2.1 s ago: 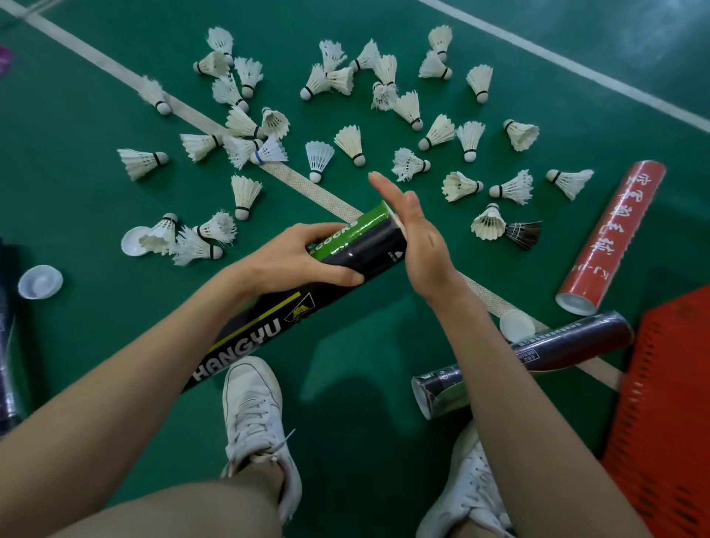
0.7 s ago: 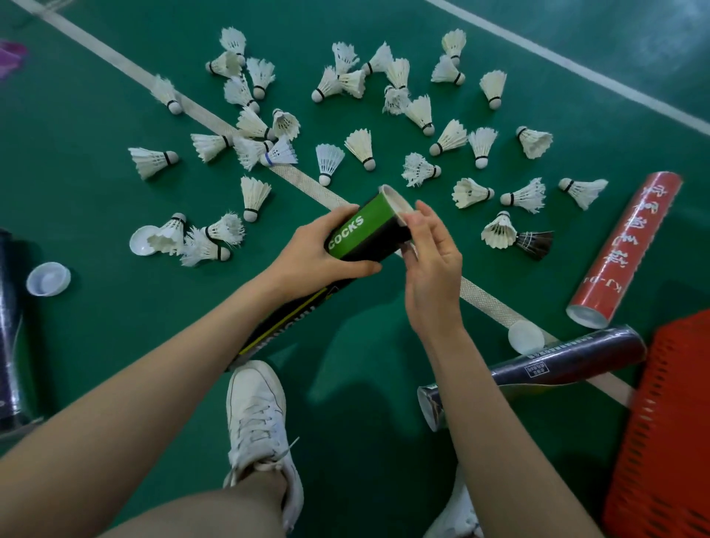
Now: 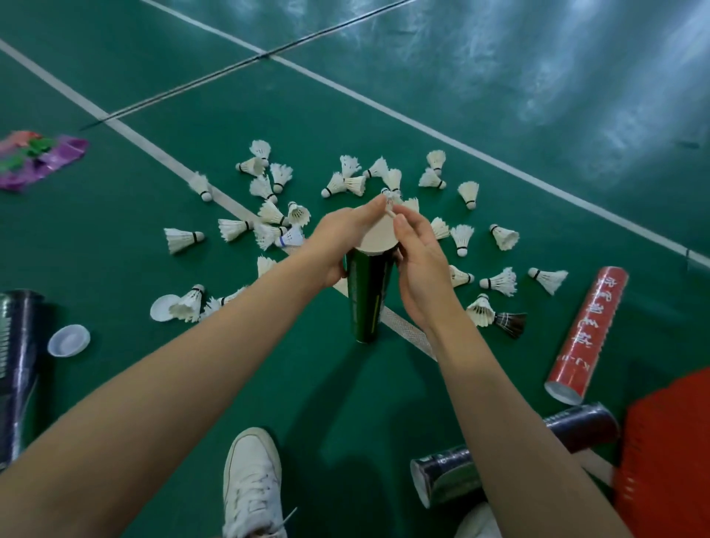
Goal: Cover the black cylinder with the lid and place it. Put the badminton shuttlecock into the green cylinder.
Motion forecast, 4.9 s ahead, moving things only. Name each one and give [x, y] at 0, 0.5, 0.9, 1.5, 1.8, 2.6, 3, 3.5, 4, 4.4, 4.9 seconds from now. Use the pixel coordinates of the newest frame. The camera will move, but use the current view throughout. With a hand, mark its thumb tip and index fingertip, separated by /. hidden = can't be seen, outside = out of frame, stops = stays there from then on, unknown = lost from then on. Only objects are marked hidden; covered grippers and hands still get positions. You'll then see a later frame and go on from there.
black HANGYU tube: [369, 283] [379, 278] [424, 273] [523, 306] [541, 335] [533, 358] [555, 395] [559, 426] [571, 413] stops
off-white tube lid: [377, 233] [396, 221] [461, 222] [492, 388] hidden hidden hidden hidden hidden hidden hidden
green and dark grey tube: [513, 453] [513, 453] [513, 453] [513, 453] [513, 453] [473, 409] [469, 358] [509, 361] [434, 309] [386, 320] [396, 317]
translucent white plastic lid: [511, 409] [511, 409] [511, 409] [511, 409] [511, 409] [511, 409] [511, 409] [511, 409] [480, 404] [436, 384] [443, 383]
left hand: [390, 198]/[391, 223] [401, 195]/[401, 210] [447, 263]/[457, 211] [536, 363]/[522, 324] [510, 367]/[516, 358] [415, 427]/[420, 391] [429, 406]/[418, 370] [477, 407]/[460, 378] [439, 357]/[412, 350] [405, 356]/[384, 344] [395, 356]/[427, 341]
right hand: [396, 217]/[389, 207] [414, 204]/[409, 201] [468, 197]/[446, 198] [551, 320]/[563, 316] [522, 347]/[550, 340] [519, 373]/[555, 361] [538, 400]/[593, 398] [523, 421]/[532, 400] [481, 420]/[474, 415] [448, 396]/[433, 390] [453, 395]/[441, 392]

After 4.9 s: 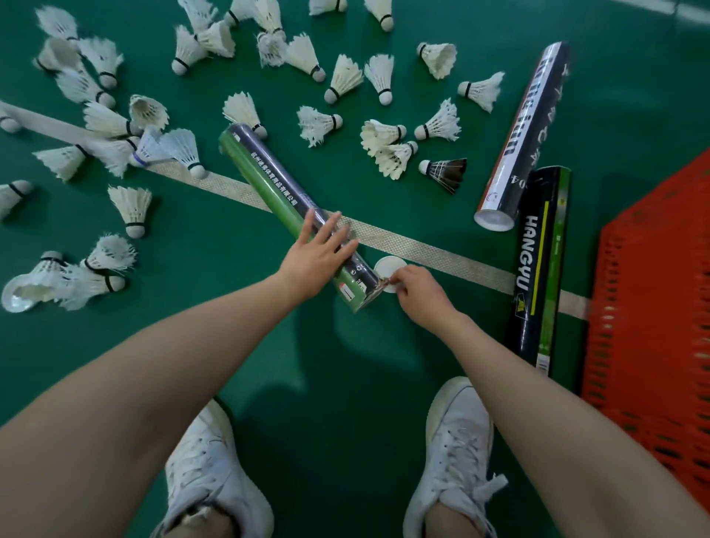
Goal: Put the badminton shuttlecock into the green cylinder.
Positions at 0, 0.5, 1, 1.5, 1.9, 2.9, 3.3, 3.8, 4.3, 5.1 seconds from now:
green and dark grey tube: [300, 214] [243, 229] [280, 156] [241, 154] [222, 189] [211, 219] [191, 235] [192, 247] [261, 224] [240, 248]
white shuttlecock: [396, 159] [396, 159] [396, 159] [396, 159] [396, 159] [384, 156] [329, 130] hidden hidden hidden
black shuttlecock: [444, 172] [444, 172] [444, 172] [444, 172] [444, 172] [444, 172] [444, 172] [444, 172] [443, 171] [361, 181]
left hand: [323, 262]/[358, 231] [344, 247]/[338, 195] [297, 206]/[261, 158] [274, 121]/[215, 91] [222, 180]/[185, 218] [289, 208]/[264, 178] [268, 232]/[237, 193] [283, 243]/[257, 201] [340, 218]/[317, 185] [320, 243]/[294, 202]
right hand: [404, 283]/[392, 283] [410, 252]/[409, 235] [305, 157]/[314, 146] [281, 175]/[299, 170] [312, 220]/[315, 171] [395, 177]/[393, 147] [346, 134]/[341, 142] [302, 140]/[279, 179] [430, 156]/[441, 140] [356, 157]/[353, 146]

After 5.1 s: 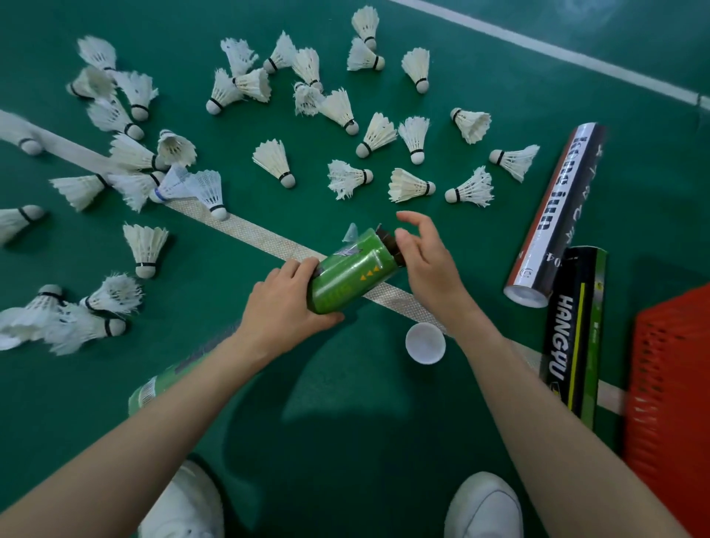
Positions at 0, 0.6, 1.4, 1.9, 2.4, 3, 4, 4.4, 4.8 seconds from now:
green and dark grey tube: [266, 324] [287, 312] [270, 300] [279, 308] [262, 305] [236, 300] [157, 344] [167, 299] [160, 312]
white shuttlecock: [409, 185] [409, 185] [376, 176] [354, 211] hidden hidden hidden hidden hidden
white shuttlecock: [348, 179] [348, 179] [348, 179] [348, 179] [348, 179] [344, 186] [239, 218] hidden hidden
left hand: [346, 313]/[321, 264] [352, 282]/[322, 254] [333, 262]/[302, 243] [333, 293]/[307, 254] [315, 284]/[290, 248] [293, 257]/[265, 237] [238, 305]/[206, 271] [218, 263]/[187, 241] [207, 267]/[179, 251]
right hand: [396, 230]/[392, 216] [398, 208]/[397, 197] [390, 189]/[388, 192] [381, 210]/[370, 213] [355, 187]/[343, 190] [361, 198]/[352, 184] [240, 206]/[234, 223] [268, 185]/[267, 159] [272, 179]/[254, 145]

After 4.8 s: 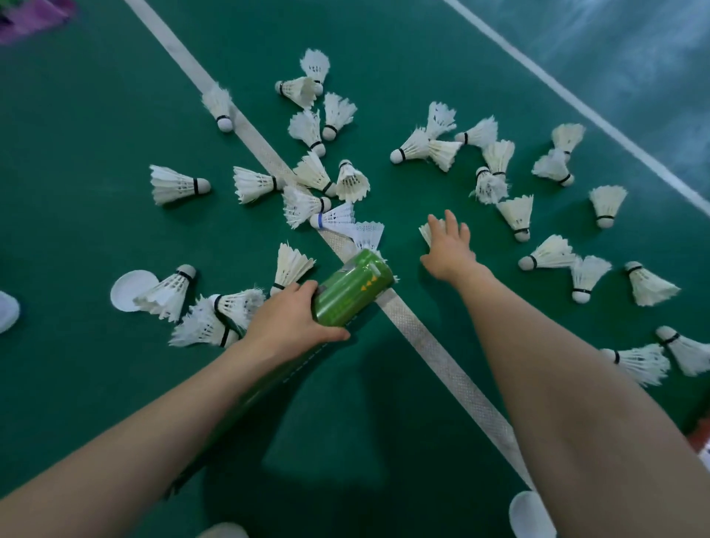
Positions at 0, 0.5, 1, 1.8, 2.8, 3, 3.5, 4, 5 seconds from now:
green and dark grey tube: [288, 355] [276, 376] [223, 419] [244, 354] [251, 393] [206, 424] [176, 386] [167, 390] [156, 434]
white shuttlecock: [428, 233] [425, 257] [370, 317] hidden hidden hidden hidden hidden hidden
bluish-white shuttlecock: [368, 236] [368, 236] [368, 236] [367, 239] [380, 296] [347, 306] hidden hidden hidden
white shuttlecock: [291, 266] [291, 266] [291, 266] [291, 266] [291, 266] [291, 266] [291, 266] [309, 276] hidden
left hand: [356, 333]/[326, 295] [343, 361]/[311, 313] [315, 407]/[289, 342] [310, 325]/[278, 295] [324, 392]/[292, 326] [308, 405]/[280, 340] [249, 364]/[214, 321] [246, 360]/[211, 313] [272, 406]/[244, 344]
right hand: [433, 256]/[429, 215] [444, 259]/[439, 267] [392, 317]/[374, 301] [363, 242]/[376, 213] [397, 308]/[391, 276] [358, 309]/[339, 285] [296, 268]/[299, 246] [320, 272]/[314, 257] [305, 319]/[286, 341]

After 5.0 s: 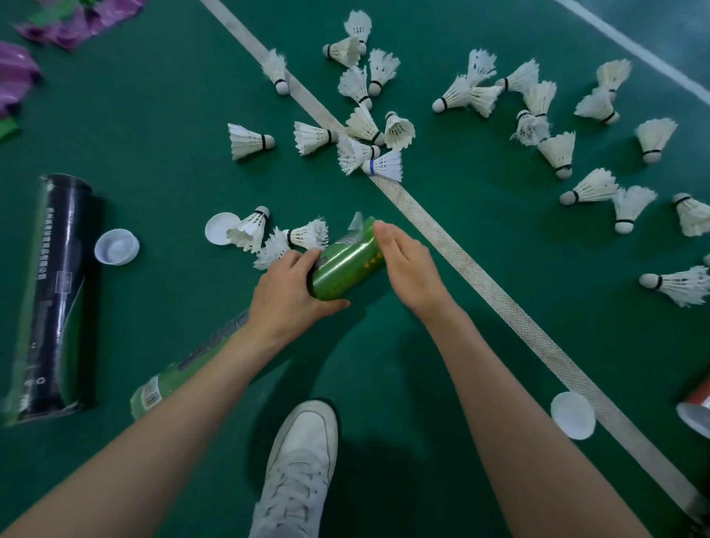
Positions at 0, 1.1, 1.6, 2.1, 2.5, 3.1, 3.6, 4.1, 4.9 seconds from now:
green and dark grey tube: [264, 318] [266, 313] [262, 322] [192, 329] [215, 331] [299, 309] [308, 301] [305, 290] [309, 246]
white shuttlecock: [308, 235] [387, 212] hidden hidden hidden hidden hidden hidden hidden
white shuttlecock: [273, 251] [273, 251] [273, 251] [273, 251] [320, 243] [400, 203] [421, 212] [413, 198] hidden
left hand: [350, 301]/[323, 256] [338, 291]/[308, 252] [345, 298]/[319, 257] [247, 268]/[214, 250] [268, 277]/[237, 257] [359, 295]/[331, 250] [367, 291]/[337, 242] [372, 280]/[347, 231] [352, 229]/[323, 201]
right hand: [378, 222]/[361, 246] [391, 202]/[394, 194] [368, 213]/[353, 228] [291, 219]/[277, 204] [321, 254]/[326, 239] [409, 210]/[395, 209] [425, 203]/[413, 218] [423, 188]/[407, 193] [391, 155]/[385, 157]

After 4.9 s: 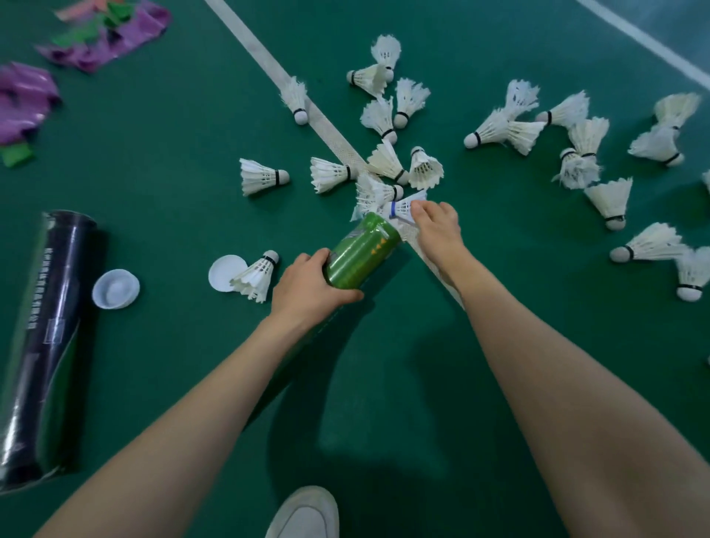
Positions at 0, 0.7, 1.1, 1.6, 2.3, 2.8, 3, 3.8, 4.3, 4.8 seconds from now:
green and dark grey tube: [316, 305] [307, 348] [351, 364] [399, 365] [531, 404] [549, 400] [541, 391] [482, 369] [515, 327] [494, 301]
white shuttlecock with blue band: [406, 207] [454, 251] [489, 259] [570, 289] hidden hidden hidden hidden hidden hidden
white shuttlecock: outside outside outside outside outside outside outside [682, 316] [655, 262] [614, 236]
left hand: [366, 290]/[335, 253] [395, 333]/[370, 280] [437, 363]/[407, 292] [504, 374]/[485, 302] [667, 416]/[620, 364] [653, 417]/[617, 363] [624, 408]/[598, 352] [592, 397]/[570, 317] [602, 335]/[570, 284] [570, 299]/[540, 259]
right hand: [414, 205]/[407, 203] [467, 255]/[470, 232] [498, 285]/[502, 249] [596, 307]/[558, 302] outside outside outside outside/[672, 313] [675, 290]/[703, 269] [649, 237]/[638, 233]

